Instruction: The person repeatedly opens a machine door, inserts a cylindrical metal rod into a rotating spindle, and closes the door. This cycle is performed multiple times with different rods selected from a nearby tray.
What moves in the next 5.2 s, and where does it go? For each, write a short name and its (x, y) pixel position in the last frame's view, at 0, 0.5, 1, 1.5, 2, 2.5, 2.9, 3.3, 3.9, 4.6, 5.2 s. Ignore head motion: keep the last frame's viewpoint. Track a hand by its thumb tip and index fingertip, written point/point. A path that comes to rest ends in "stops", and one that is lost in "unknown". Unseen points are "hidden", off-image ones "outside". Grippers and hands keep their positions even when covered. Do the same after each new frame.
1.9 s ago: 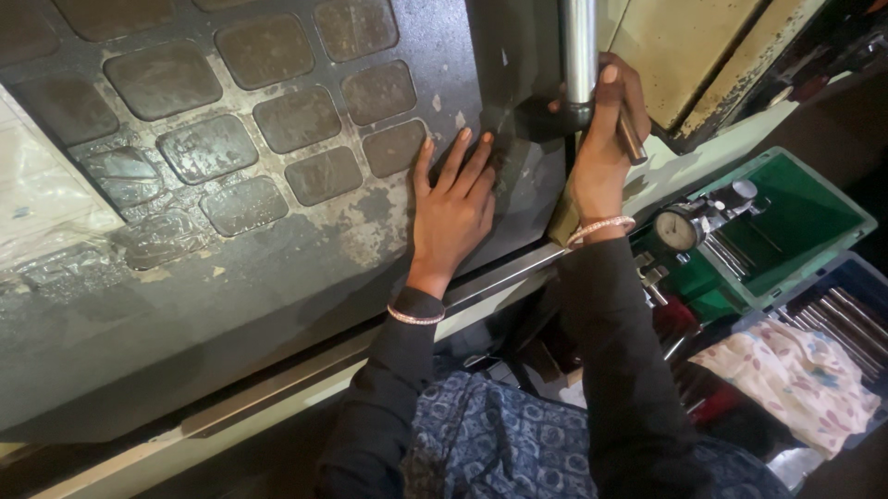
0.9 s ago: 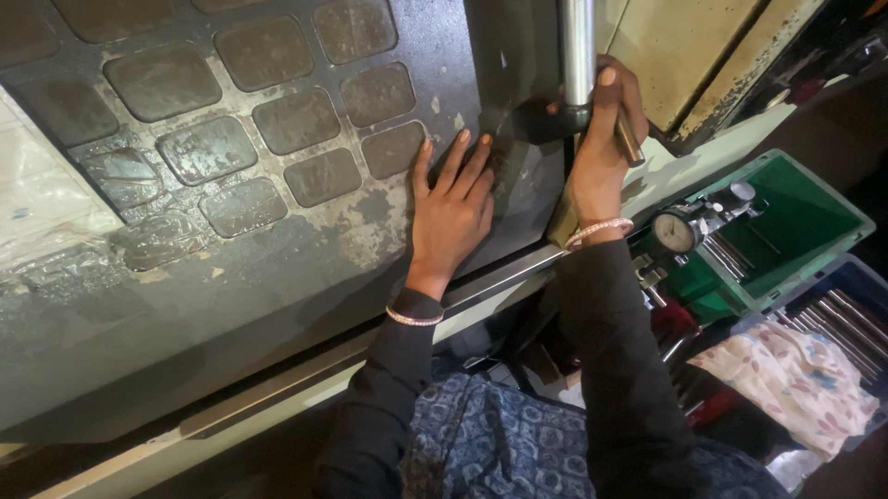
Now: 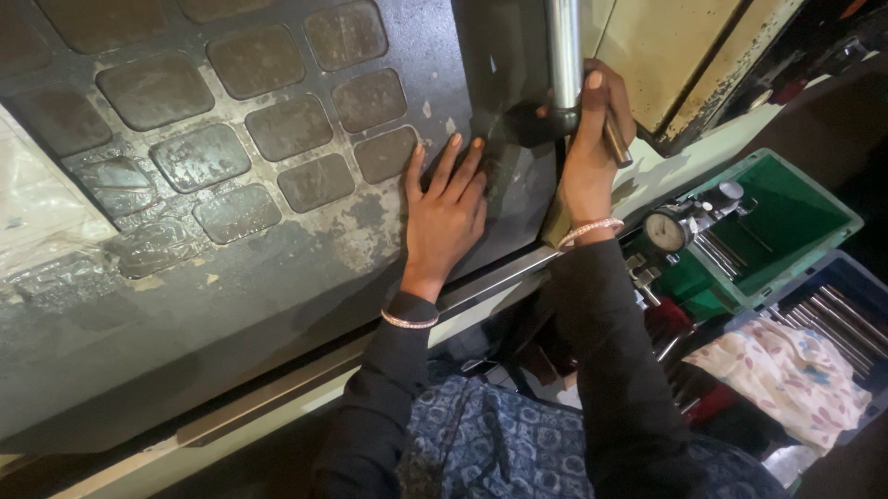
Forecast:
gray sliding machine door: (271, 200) (271, 200) (271, 200) (271, 200) (253, 213) (240, 226) (174, 251) outside outside outside outside
steel rod: (615, 137) (617, 140) (617, 138) (618, 136) (594, 149) (642, 295) (622, 346) (520, 352) (254, 209) (203, 118) (176, 127)
steel rod: hidden hidden hidden hidden hidden hidden hidden hidden (194, 148) (221, 157) (232, 158)
left hand: (478, 193)/(480, 177) (479, 193)/(482, 177) (481, 192)/(483, 175) (478, 189)/(482, 169) (567, 25)/(563, 38) (565, 54)/(557, 65) (512, 85)/(502, 110) (64, 214)/(66, 248) outside outside outside
right hand: (597, 83)/(578, 65) (602, 79)/(578, 66) (603, 78)/(580, 64) (602, 77)/(581, 65) (572, 103)/(558, 93) (602, 249)/(589, 231) (598, 310)/(576, 310) (517, 296)/(481, 307) (241, 153)/(239, 177) (237, 80)/(219, 106) (206, 121)/(225, 118)

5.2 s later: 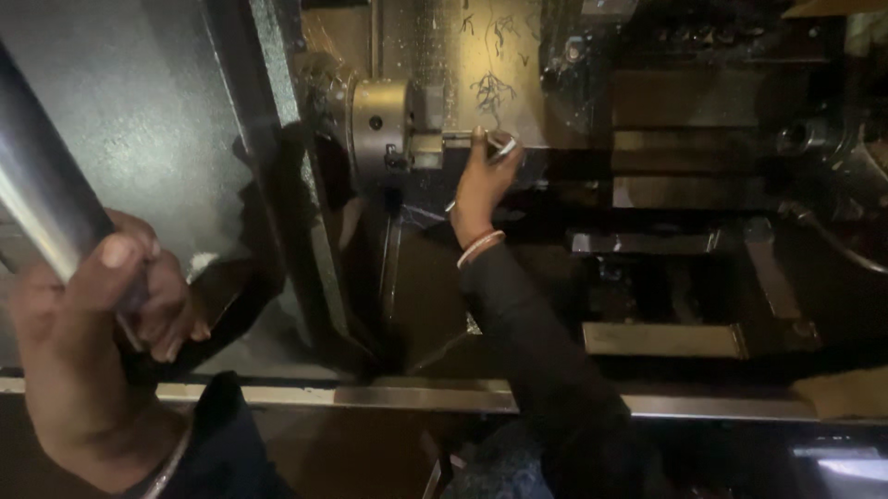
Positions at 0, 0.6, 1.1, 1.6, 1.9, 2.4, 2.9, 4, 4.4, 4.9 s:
gray sliding machine door: (153, 187) (162, 187) (158, 181) (173, 166) (219, 240) (348, 274) (448, 251) (544, 269) (546, 268) (555, 266)
steel rod: (462, 137) (459, 138) (458, 137) (461, 168) (461, 168) hidden hidden hidden hidden hidden
steel rod: (484, 172) (490, 173) (490, 171) (557, 326) outside hidden outside outside outside outside
left hand: (128, 244)/(155, 253) (112, 247)/(136, 237) (112, 244)/(130, 244) (135, 235)/(157, 240) (195, 252)/(203, 246) (365, 256)/(342, 234) (702, 250)/(626, 194) outside outside outside
right hand: (477, 132)/(492, 132) (474, 140)/(480, 132) (472, 140)/(480, 133) (540, 286)/(544, 284) outside outside outside outside outside outside

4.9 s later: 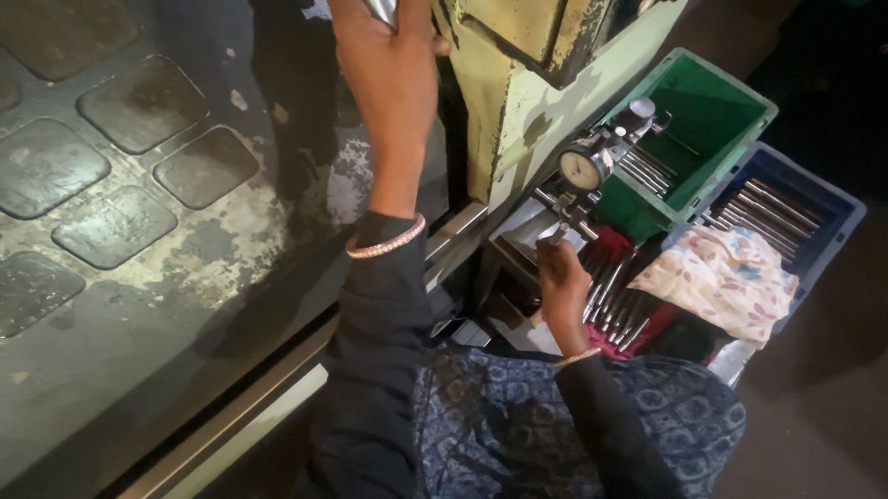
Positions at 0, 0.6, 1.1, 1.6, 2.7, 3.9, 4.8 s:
gray sliding machine door: (187, 236) (192, 235) (187, 238) (186, 234) (175, 219) (168, 226) (168, 226)
steel rod: (558, 236) (564, 211) (562, 210) (561, 209) (591, 196) (538, 297) (550, 279)
yellow slotted snap gauge: hidden hidden hidden hidden (577, 207) (504, 296) (505, 312)
dark metal snap gauge: hidden hidden hidden hidden (572, 202) (501, 289) (501, 294)
left hand: outside outside outside outside outside (475, 285)/(482, 266) (482, 295)/(500, 306)
right hand: (540, 257)/(547, 252) (545, 239)/(551, 223) (546, 235)/(552, 223) (543, 235)/(549, 223) (587, 221)/(598, 201) (520, 305)/(522, 294) (573, 290)/(537, 298)

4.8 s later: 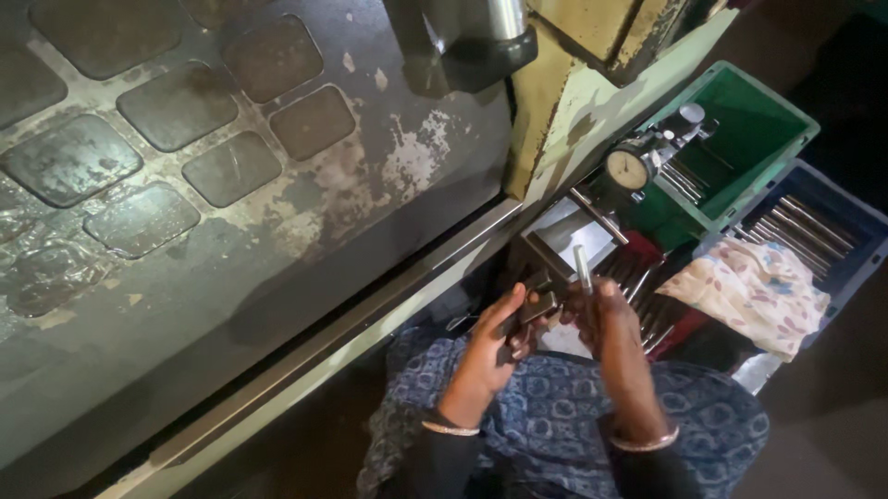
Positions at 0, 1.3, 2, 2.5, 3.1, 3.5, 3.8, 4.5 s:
steel rod: (584, 274) (559, 316) (608, 317) (591, 327) (574, 303) (543, 300) (545, 304) (547, 322)
yellow slotted snap gauge: (538, 305) (543, 317) (542, 293) (539, 325) (503, 358) (506, 367) (505, 369) (490, 371)
dark metal snap gauge: (534, 287) hidden hidden (506, 266) (533, 296) (536, 311) (538, 314) (541, 326)
left hand: (516, 287)/(532, 299) (530, 296)/(552, 303) (524, 284)/(536, 291) (483, 269)/(500, 256) (513, 287)/(519, 310) (518, 292)/(529, 312) (519, 295)/(527, 313) (523, 308)/(540, 324)
right hand: (607, 286)/(570, 293) (557, 352)/(549, 312) (582, 314)/(581, 319) (566, 319)/(559, 320) (571, 318)/(578, 305) (564, 327)/(571, 309) (562, 335)/(570, 315) (559, 352)/(550, 368)

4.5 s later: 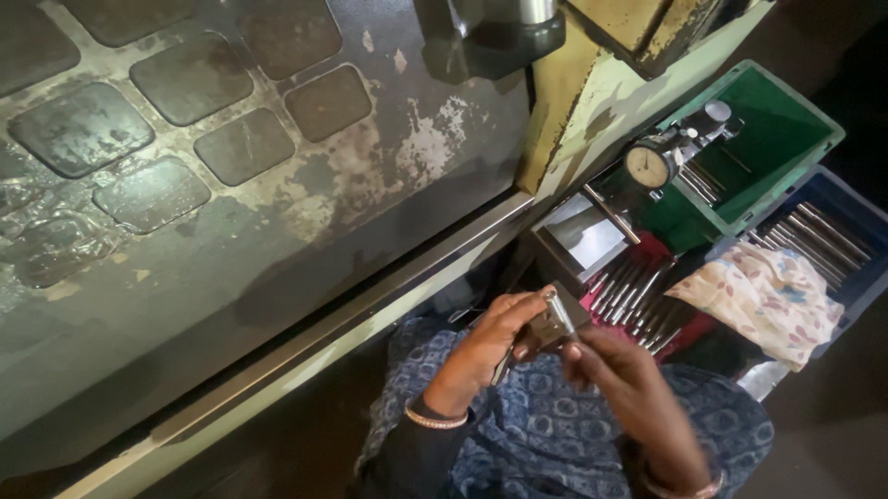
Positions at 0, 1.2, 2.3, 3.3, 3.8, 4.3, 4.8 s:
steel rod: (563, 317) (568, 296) (563, 298) (525, 315) (529, 341) (663, 224) (632, 202)
yellow slotted snap gauge: (504, 363) (513, 356) (508, 362) (499, 334) (518, 325) (632, 223) (606, 204)
dark metal snap gauge: (558, 320) (558, 300) (567, 307) (508, 307) (522, 315) (630, 216) (603, 197)
left hand: (540, 302)/(556, 319) (540, 279)/(554, 291) (549, 292)/(558, 313) (481, 274)/(500, 277) (516, 280)/(535, 262) (510, 281)/(523, 265) (489, 281)/(502, 269)
right hand: (575, 348)/(565, 364) (585, 324)/(577, 314) (587, 326)/(563, 339) (544, 330)/(549, 303) (555, 342)/(545, 307) (641, 241)/(644, 239) (614, 211)/(624, 210)

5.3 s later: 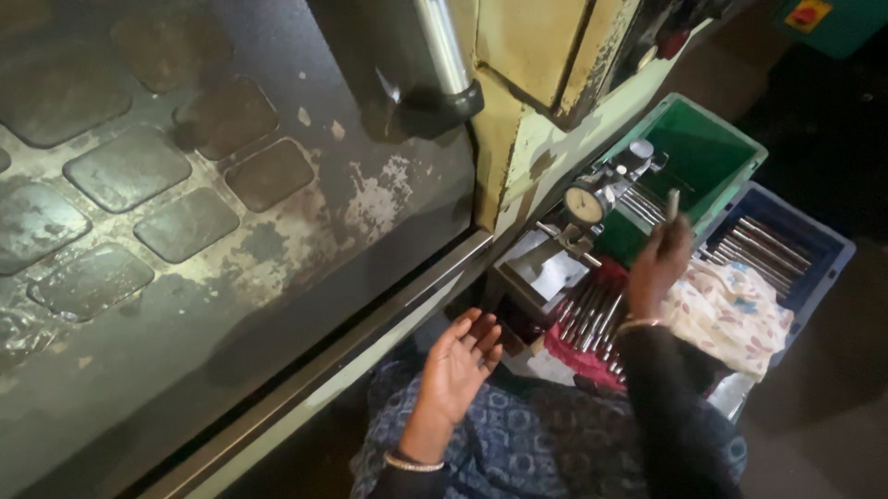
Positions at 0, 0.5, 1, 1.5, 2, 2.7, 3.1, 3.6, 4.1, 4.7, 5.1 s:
steel rod: (672, 211) (645, 192) hidden hidden hidden hidden hidden hidden hidden hidden hidden
steel rod: hidden hidden hidden hidden (574, 304) (442, 101) (464, 83) (471, 91) stops
left hand: (464, 325)/(474, 314) (459, 313)/(469, 305) (492, 316)/(500, 308) (477, 324)/(486, 316) (476, 317)/(487, 308) (321, 175)/(308, 153) (340, 180)/(324, 139) (342, 184)/(336, 158) stops
right hand: (654, 227)/(670, 213) (642, 200)/(640, 197) (587, 305)/(622, 295) (596, 292)/(614, 294) (575, 317)/(561, 302) (417, 93)/(430, 65) (428, 64)/(446, 54) (434, 75)/(460, 71) (435, 81)/(460, 80) (445, 89)/(461, 80) (448, 85)/(467, 77)

